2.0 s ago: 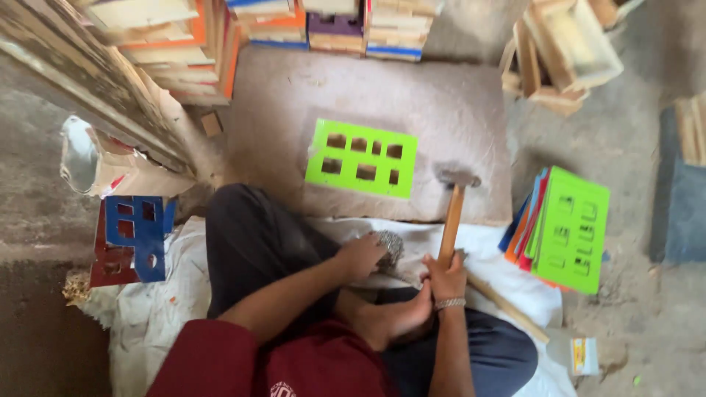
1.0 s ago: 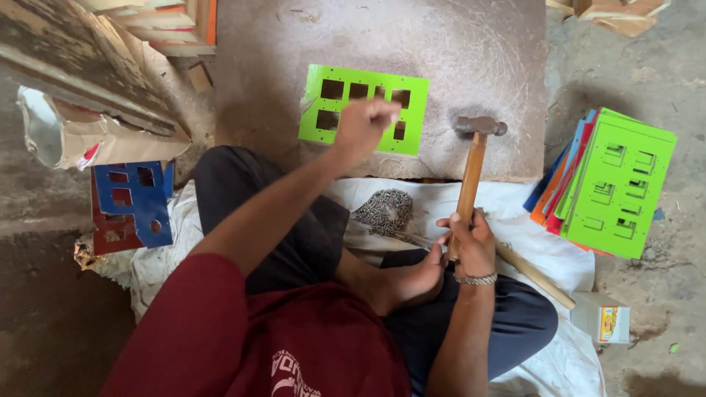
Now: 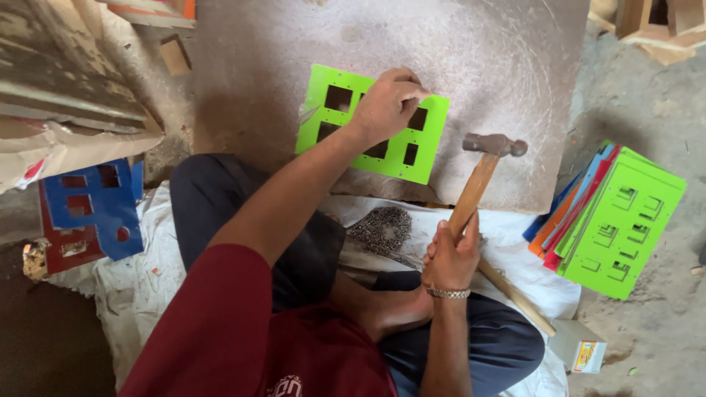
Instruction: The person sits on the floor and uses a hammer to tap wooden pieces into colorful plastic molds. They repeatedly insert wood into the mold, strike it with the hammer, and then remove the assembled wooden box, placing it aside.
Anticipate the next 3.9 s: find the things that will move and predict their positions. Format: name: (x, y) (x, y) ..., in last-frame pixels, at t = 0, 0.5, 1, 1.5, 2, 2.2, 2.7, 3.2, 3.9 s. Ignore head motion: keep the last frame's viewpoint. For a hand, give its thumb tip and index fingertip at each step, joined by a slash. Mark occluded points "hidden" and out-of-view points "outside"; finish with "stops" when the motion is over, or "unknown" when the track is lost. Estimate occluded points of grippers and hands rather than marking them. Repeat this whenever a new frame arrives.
wooden box with green cut-out faceplate: (372, 125) (372, 125) (370, 123) (375, 122) (375, 124) (372, 121) (365, 135) (377, 139) (377, 139)
ball-peen hammer with wooden handle: (473, 196) (451, 148) (444, 141) (453, 130) (449, 140) (473, 136) (450, 218) (464, 238) (465, 215)
left hand: (415, 99)/(426, 95) (415, 98)/(421, 58) (415, 96)/(411, 56) (406, 93)/(405, 54) (401, 93)/(401, 71) (399, 92)/(399, 72) (404, 102)/(409, 83) (382, 260)/(377, 255) (395, 252)/(391, 244)
right hand: (441, 224)/(460, 208) (429, 196)/(457, 166) (426, 194)/(452, 162) (435, 188)/(462, 158) (429, 190)/(455, 162) (433, 188)/(464, 164) (423, 244)/(459, 223) (445, 257)/(472, 233) (449, 239)/(476, 217)

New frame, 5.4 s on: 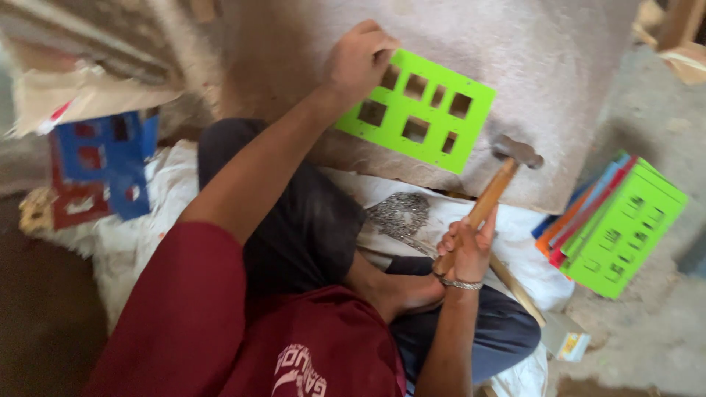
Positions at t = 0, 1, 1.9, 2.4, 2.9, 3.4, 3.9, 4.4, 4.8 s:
wooden box with green cut-out faceplate: (419, 108) (411, 102) (411, 99) (406, 97) (405, 91) (411, 86) (412, 74) (411, 65) (415, 88)
ball-peen hammer with wooden handle: (491, 196) (418, 94) (550, 100) (439, 82) (416, 208) (469, 181) (459, 213) (445, 217) (509, 213)
left hand: (386, 48)/(392, 44) (383, 46)/(372, 0) (369, 47)/(360, 7) (365, 45)/(360, 19) (364, 24)/(361, 1) (374, 147)/(372, 145) (442, 86)/(458, 69) (455, 74)/(464, 48) (454, 127)/(458, 67)
right hand: (464, 219)/(495, 201) (401, 149)/(425, 111) (475, 157)/(533, 135) (407, 147)/(434, 111) (387, 246)/(421, 216) (444, 206)/(481, 181) (437, 236)/(468, 217) (418, 242)/(448, 223) (460, 253)/(505, 236)

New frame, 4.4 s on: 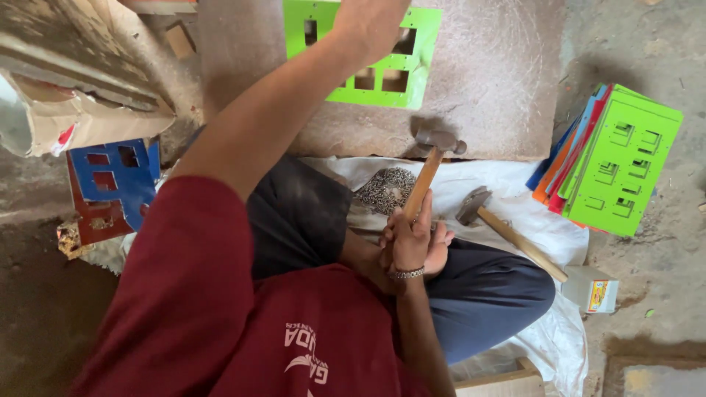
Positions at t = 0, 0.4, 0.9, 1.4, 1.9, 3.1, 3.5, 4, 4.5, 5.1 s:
wooden box with green cut-out faceplate: (362, 53) (363, 68) (358, 71) (355, 57) (355, 75) stops
ball-peen hammer with wooden handle: (421, 187) (463, 158) (446, 137) (428, 183) (429, 176) (428, 173) (433, 162) (437, 116) (425, 78) (430, 79)
left hand: (398, 48)/(400, 24) (400, 92)/(389, 37) (392, 93)/(386, 40) (393, 56)/(381, 31) (405, 89)/(397, 58) (384, 56)/(393, 50) (393, 40)/(402, 34) (395, 42)/(403, 37) (396, 46)/(388, 8) (391, 43)/(385, 0)
right hand: (398, 215)/(429, 194) (426, 208)/(463, 181) (424, 184)/(453, 145) (411, 204)/(440, 183) (412, 196)/(441, 177) (411, 193)/(438, 175) (411, 190)/(440, 173) (413, 164)/(442, 135) (411, 128)/(428, 93) (415, 130)/(437, 94)

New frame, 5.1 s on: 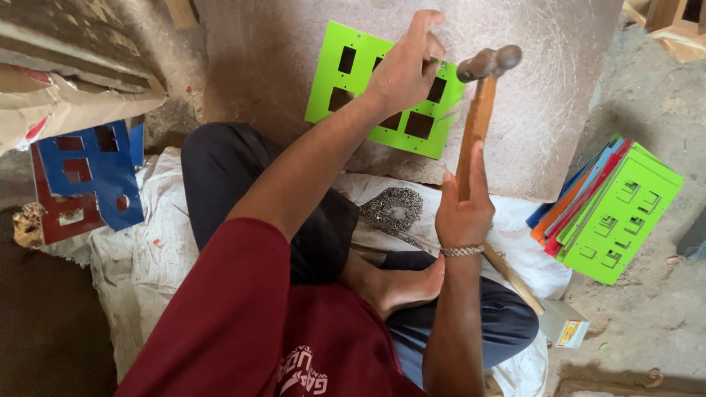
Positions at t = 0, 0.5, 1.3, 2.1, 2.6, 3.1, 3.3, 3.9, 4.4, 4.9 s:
ball-peen hammer with wooden handle: (477, 124) (503, 122) (468, 168) (456, 220) (452, 205) (454, 194) (459, 190) (382, 82) (380, 71) (561, 85)
left hand: (433, 66)/(439, 20) (420, 66)/(434, 23) (413, 67)/(427, 20) (381, 228)/(382, 223) (375, 120)/(378, 119) (356, 30)/(360, 32) (353, 31)/(359, 29) (351, 29)/outside (353, 28)/outside (340, 29)/outside
right hand: (450, 175)/(481, 142) (462, 169)/(500, 145) (434, 205)/(475, 182) (436, 234)/(435, 230) (431, 223)/(434, 217) (429, 214)/(434, 208) (417, 218)/(440, 199) (375, 137)/(396, 95) (377, 131)/(396, 87) (415, 117)/(448, 85)

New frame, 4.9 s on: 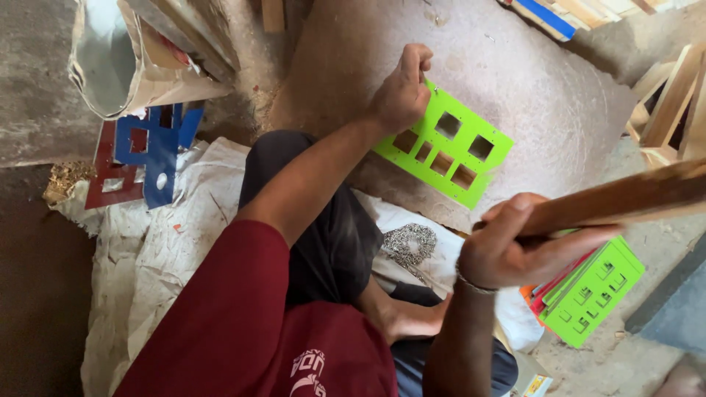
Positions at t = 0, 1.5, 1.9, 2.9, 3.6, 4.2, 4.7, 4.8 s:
wooden box with green cut-out faceplate: (445, 143) (475, 148) (466, 142) (464, 130) (470, 146) (458, 123) (456, 127) (453, 140)
ball-peen hammer with wooden handle: (618, 198) (459, 274) (463, 265) (631, 237) (466, 264) (660, 286) (508, 266) (480, 290)
left hand: (419, 84)/(426, 53) (452, 155)/(484, 135) (416, 149)/(443, 102) (415, 139)/(429, 96) (431, 160)/(464, 102) (480, 179)/(502, 125) (479, 185)/(497, 133) (494, 184)/(502, 134)
right hand: (481, 182)/(521, 167) (424, 290)/(464, 288) (428, 288)/(468, 278) (478, 256)/(536, 259) (422, 287)/(465, 275) (540, 289)/(599, 300) (460, 284)/(506, 285) (442, 301)/(485, 298)

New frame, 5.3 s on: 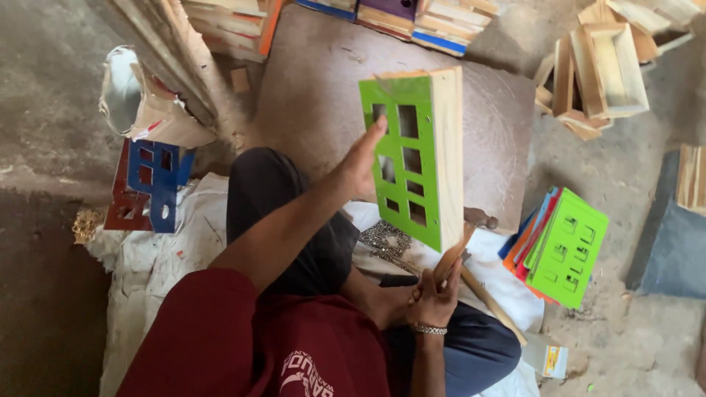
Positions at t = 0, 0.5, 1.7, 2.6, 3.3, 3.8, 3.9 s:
wooden box with green cut-out faceplate: (414, 157) (394, 144) (420, 156) (422, 134) (423, 124) stops
ball-peen hammer with wooden handle: (455, 254) (457, 247) (463, 249) (435, 166) (402, 157) (421, 162) (414, 151)
left hand: (380, 123)/(399, 129) (368, 137)/(370, 145) (384, 149)/(386, 142) (398, 157)/(385, 130) (399, 154)/(385, 124) stops
right hand: (426, 272)/(458, 257) (431, 263)/(463, 253) (436, 265)/(468, 256) (415, 219)/(447, 190) (395, 201)/(414, 172) (411, 212)/(427, 189) (399, 195)/(419, 166)

